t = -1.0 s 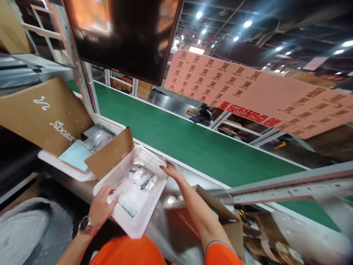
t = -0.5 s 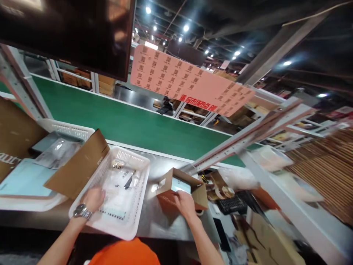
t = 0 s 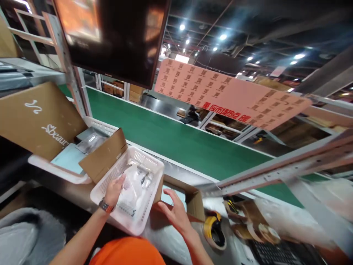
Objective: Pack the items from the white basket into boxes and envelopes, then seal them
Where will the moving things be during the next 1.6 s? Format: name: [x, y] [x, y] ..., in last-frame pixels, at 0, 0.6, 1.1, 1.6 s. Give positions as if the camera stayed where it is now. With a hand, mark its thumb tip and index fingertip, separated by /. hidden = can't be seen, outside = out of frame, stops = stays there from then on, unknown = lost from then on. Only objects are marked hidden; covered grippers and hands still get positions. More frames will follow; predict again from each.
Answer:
small brown cardboard box: [178, 202] [185, 206] stops
clear bubble wrap pouch: [129, 184] [186, 204] [198, 206] [176, 200]
left hand: [127, 173]/[123, 187] [152, 181]/[149, 188] [155, 176]/[153, 179] unknown
right hand: [158, 204]/[159, 192] [204, 207]/[198, 206] [214, 206]/[210, 197] [188, 193]/[178, 193]

